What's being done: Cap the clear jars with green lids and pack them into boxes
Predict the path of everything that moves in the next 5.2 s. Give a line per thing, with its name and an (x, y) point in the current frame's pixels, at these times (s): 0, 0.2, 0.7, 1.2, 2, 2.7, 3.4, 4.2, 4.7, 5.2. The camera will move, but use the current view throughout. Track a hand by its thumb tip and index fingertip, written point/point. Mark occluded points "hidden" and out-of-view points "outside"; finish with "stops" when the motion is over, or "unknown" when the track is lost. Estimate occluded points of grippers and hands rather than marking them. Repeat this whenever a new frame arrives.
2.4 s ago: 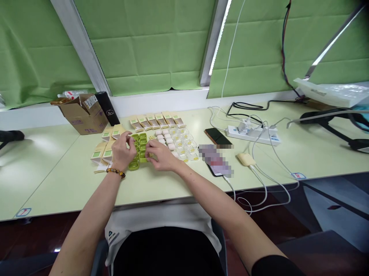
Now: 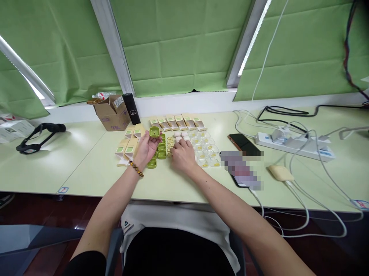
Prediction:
green square lid: (155, 133) (154, 132) (154, 132) (155, 133) (166, 140) (167, 142) (170, 144) (167, 139) (171, 140) (170, 142)
small yellow ring handle: hidden hidden hidden (173, 142) (173, 140) hidden hidden (164, 139) stops
left hand: (148, 127)/(156, 131) (148, 127)/(156, 131) (148, 127)/(155, 131) (151, 129)/(155, 131) (162, 138)/(166, 133) (165, 140)/(169, 136) (168, 145)/(172, 140) (168, 142)/(165, 134) (166, 139)/(165, 141) (166, 140)/(165, 142)
right hand: (174, 155)/(172, 154) (174, 156)/(172, 154) (175, 153)/(172, 152) (174, 137)/(177, 138) (174, 138)/(174, 137) (172, 143)/(168, 143) (172, 143)/(170, 146) (168, 146)/(169, 134) stops

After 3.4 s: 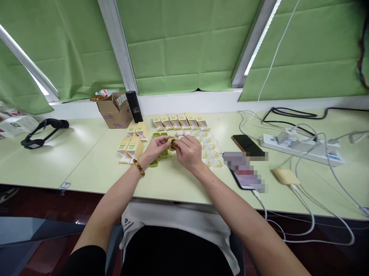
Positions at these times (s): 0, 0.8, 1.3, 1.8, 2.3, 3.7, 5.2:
left hand: (171, 143)/(174, 139) (171, 141)/(168, 133) (168, 138)/(167, 140) (168, 139)/(168, 141) (168, 137)/(165, 139) (172, 145)/(172, 134) (169, 142)/(168, 137)
right hand: (175, 142)/(173, 145) (171, 145)/(172, 133) (173, 143)/(174, 134) (173, 144)/(173, 135) (173, 143)/(174, 134) (175, 145)/(169, 140) (174, 145)/(173, 133)

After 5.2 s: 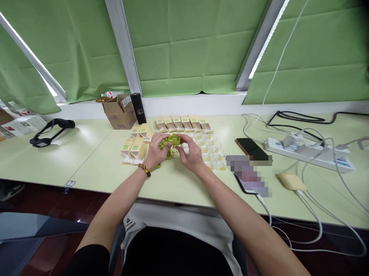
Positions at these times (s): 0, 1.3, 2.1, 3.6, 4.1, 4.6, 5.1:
green square lid: (175, 140) (174, 140) (167, 136) (168, 136) (170, 139) (172, 141) (173, 141)
left hand: (172, 143)/(171, 139) (176, 146)/(172, 135) (172, 143)/(163, 132) (172, 142)/(165, 132) (173, 145)/(170, 133) (172, 146)/(172, 136) (172, 146)/(172, 136)
right hand: (178, 146)/(177, 135) (177, 146)/(180, 133) (193, 162)/(191, 155) (177, 139)/(180, 132) (174, 139)/(177, 136) (176, 138)/(177, 138) (177, 137)/(178, 138)

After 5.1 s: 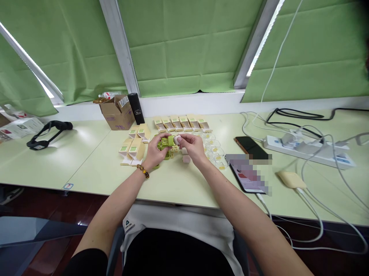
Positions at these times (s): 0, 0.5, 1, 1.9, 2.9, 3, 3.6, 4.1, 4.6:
pale pink rounded insert: (178, 140) (177, 141) (176, 140) (171, 142) (170, 143) (171, 143) (171, 141) (174, 137) (169, 135)
right hand: (175, 137)/(176, 138) (174, 137)/(175, 139) (173, 137)/(177, 138) (174, 145)/(168, 138) (175, 146)/(168, 136) (175, 146)/(169, 136) (174, 146)/(170, 136) (176, 139)/(181, 133) (183, 133)/(180, 136)

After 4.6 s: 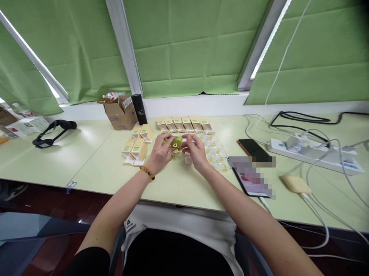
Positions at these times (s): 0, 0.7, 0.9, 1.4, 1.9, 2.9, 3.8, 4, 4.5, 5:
green square lid: (176, 143) (165, 138) (165, 138) (165, 138) (162, 137) (160, 134) (173, 139) (173, 138) (176, 137) (181, 135)
pale pink rounded insert: (172, 136) (167, 133) (166, 133) (166, 133) (163, 131) (165, 134) (177, 143) (177, 143) (177, 142) (180, 140)
clear jar with yellow label: (223, 168) (223, 168) (225, 165) (216, 144) (183, 134) (176, 140) (178, 145) (178, 144) (177, 142) (180, 140)
left hand: (176, 146)/(177, 137) (162, 130)/(165, 136) (161, 130)/(164, 135) (161, 130)/(164, 135) (158, 129)/(162, 134) (161, 133)/(163, 132) (174, 142)/(171, 137) (174, 142)/(171, 137) (168, 137)/(170, 133) (168, 137)/(170, 134)
right hand: (186, 134)/(183, 138) (218, 148)/(215, 150) (228, 164)/(225, 165) (217, 143)/(218, 145) (187, 130)/(186, 130) (177, 141)/(181, 136) (174, 142)/(180, 139) (175, 142)/(178, 138) (180, 141)/(179, 136) (187, 136)/(185, 132)

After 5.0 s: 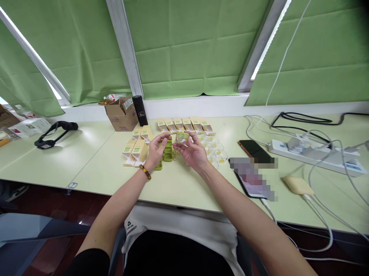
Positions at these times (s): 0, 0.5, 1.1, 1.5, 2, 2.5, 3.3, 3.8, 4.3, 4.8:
green square lid: (182, 136) (175, 140) (178, 151) (173, 141) (180, 136) (177, 140) (172, 139) (174, 144) (180, 163) (179, 167)
small yellow ring handle: hidden hidden (174, 151) hidden hidden hidden hidden (172, 141) (179, 160) (179, 165)
clear jar with yellow label: (181, 141) (179, 141) (182, 152) (176, 143) (178, 143) (181, 143) (175, 143) (176, 148) (180, 167) (179, 172)
left hand: (169, 138)/(170, 135) (178, 147)/(175, 134) (180, 158)/(181, 147) (175, 141)/(171, 142) (165, 136)/(168, 136) (172, 146)/(173, 131) (173, 142)/(172, 133) (177, 151)/(176, 138) (178, 171)/(184, 162) (175, 172)/(180, 159)
right hand: (187, 137)/(185, 133) (175, 147)/(183, 132) (192, 142)/(197, 130) (183, 146)/(183, 137) (182, 141)/(184, 136) (184, 140)/(179, 139) (178, 143)/(180, 140) (185, 139)/(185, 138) (192, 135)/(193, 134) (193, 135)/(193, 133)

